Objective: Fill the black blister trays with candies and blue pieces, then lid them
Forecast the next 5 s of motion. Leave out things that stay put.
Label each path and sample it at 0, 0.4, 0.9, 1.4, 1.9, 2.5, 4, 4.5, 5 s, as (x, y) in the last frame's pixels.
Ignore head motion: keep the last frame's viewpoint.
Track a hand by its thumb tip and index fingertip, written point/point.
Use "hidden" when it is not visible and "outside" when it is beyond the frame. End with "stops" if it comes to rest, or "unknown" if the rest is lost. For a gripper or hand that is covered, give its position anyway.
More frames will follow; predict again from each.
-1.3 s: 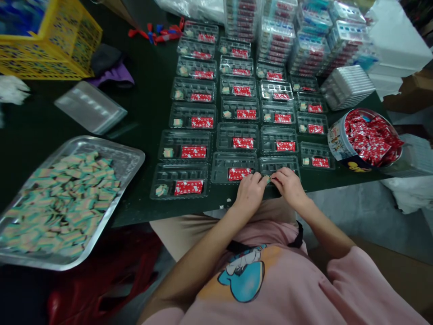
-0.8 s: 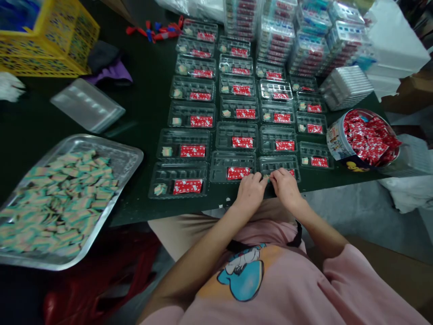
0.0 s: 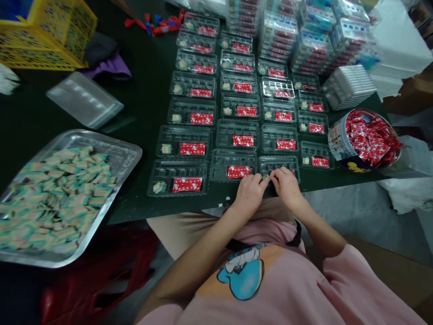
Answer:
small cream and teal striped candy: hidden hidden hidden hidden hidden (108, 192) (57, 234) (49, 242) (66, 236)
left hand: (264, 186)/(267, 180) (264, 185)/(266, 181) (257, 193)/(260, 185) (78, 246)/(82, 235) (66, 264)/(73, 250) (72, 254)/(74, 242) (54, 236)/(59, 227) (43, 246)/(57, 233) (66, 241)/(63, 231)
right hand: (272, 175)/(270, 180) (270, 176)/(269, 181) (272, 178)/(269, 179) (159, 197)/(158, 200) (120, 196)/(120, 199) (114, 193)/(108, 193) (45, 241)/(57, 229) (42, 248)/(54, 235) (74, 233)/(73, 233)

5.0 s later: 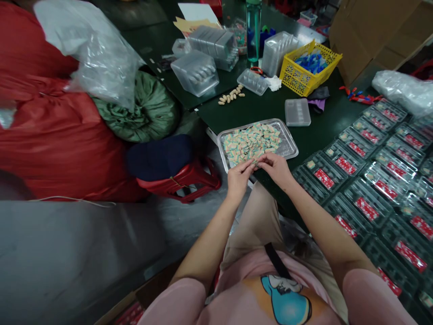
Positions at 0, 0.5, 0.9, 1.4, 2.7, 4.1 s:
small cream and teal striped candy: (255, 162) (243, 162) (244, 163) (245, 163) (275, 166) (391, 228)
left hand: (254, 165)/(255, 159) (245, 164)/(246, 160) (245, 166)/(246, 161) (246, 165)/(246, 161) (273, 167)/(268, 164) (342, 218)/(340, 211)
right hand: (258, 164)/(257, 163) (272, 153)/(269, 151) (268, 156)/(266, 152) (269, 152)/(267, 153) (276, 164)/(272, 164) (393, 230)/(390, 228)

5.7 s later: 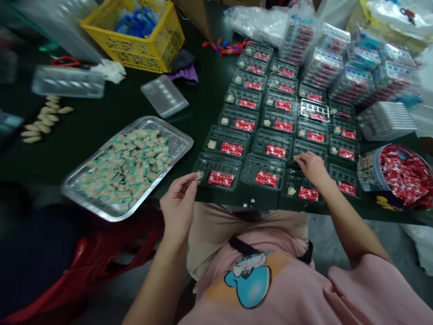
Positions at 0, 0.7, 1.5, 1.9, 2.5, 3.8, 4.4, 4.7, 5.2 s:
small cream and teal striped candy: hidden hidden (146, 159) (112, 167) (90, 178) (86, 182) (102, 178) (129, 177) (210, 171)
right hand: (297, 160)/(294, 162) (190, 165)/(185, 165) (161, 158)/(155, 159) (131, 162)/(130, 158) (114, 176)/(116, 172) (111, 176)/(123, 172) (132, 173)/(127, 175) (143, 181)/(141, 173) (216, 175)/(211, 172)

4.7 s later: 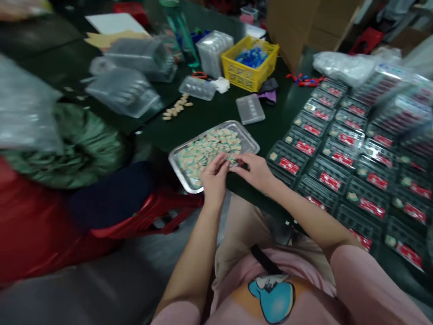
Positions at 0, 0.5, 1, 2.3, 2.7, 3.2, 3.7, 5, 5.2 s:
small cream and teal striped candy: (232, 162) (288, 178) (326, 177) (316, 169) (316, 170) stops
left hand: (231, 163)/(225, 153) (283, 182)/(278, 169) (292, 193)/(286, 177) (273, 190)/(273, 183) (269, 189)/(268, 182) (213, 181)/(209, 173) (190, 185)/(188, 178) (219, 160)/(216, 156) (212, 159)/(211, 159)
right hand: (232, 167)/(231, 160) (290, 183)/(285, 179) (324, 180)/(321, 179) (316, 169)/(315, 167) (317, 171)/(315, 174) (290, 165)/(288, 166) (235, 158)/(233, 156) (219, 160)/(222, 157) (217, 161)/(217, 157)

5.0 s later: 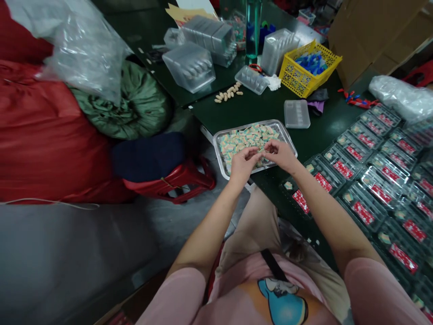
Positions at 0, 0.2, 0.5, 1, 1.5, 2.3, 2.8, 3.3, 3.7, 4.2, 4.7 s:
small cream and teal striped candy: (261, 153) (259, 152) (251, 152) (257, 153) (249, 153) (250, 154) (255, 158) (286, 187) (391, 233) (356, 221) (360, 219)
left hand: (263, 155)/(260, 150) (258, 151)/(255, 151) (251, 151)/(248, 150) (257, 155)/(251, 153) (250, 155)/(246, 151) (251, 156)/(246, 151) (251, 159)/(247, 156) (279, 188)/(273, 182) (311, 236)/(313, 229) (310, 232)/(311, 228) (324, 229)/(327, 224)
right hand: (262, 154)/(263, 151) (260, 155)/(260, 151) (258, 152)/(259, 149) (257, 154)/(258, 149) (267, 159)/(267, 158) (275, 155)/(273, 153) (256, 155)/(256, 155) (282, 190)/(279, 185) (340, 219)/(336, 216) (326, 207)/(324, 208) (332, 208)/(328, 206)

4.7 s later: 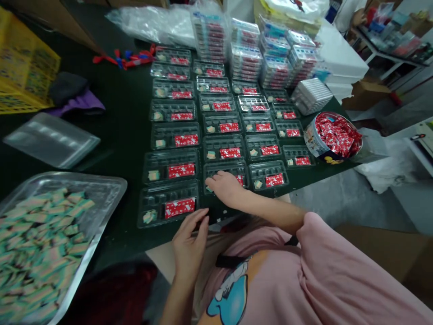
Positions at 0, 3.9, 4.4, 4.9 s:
left hand: (207, 220)/(209, 212) outside outside unknown

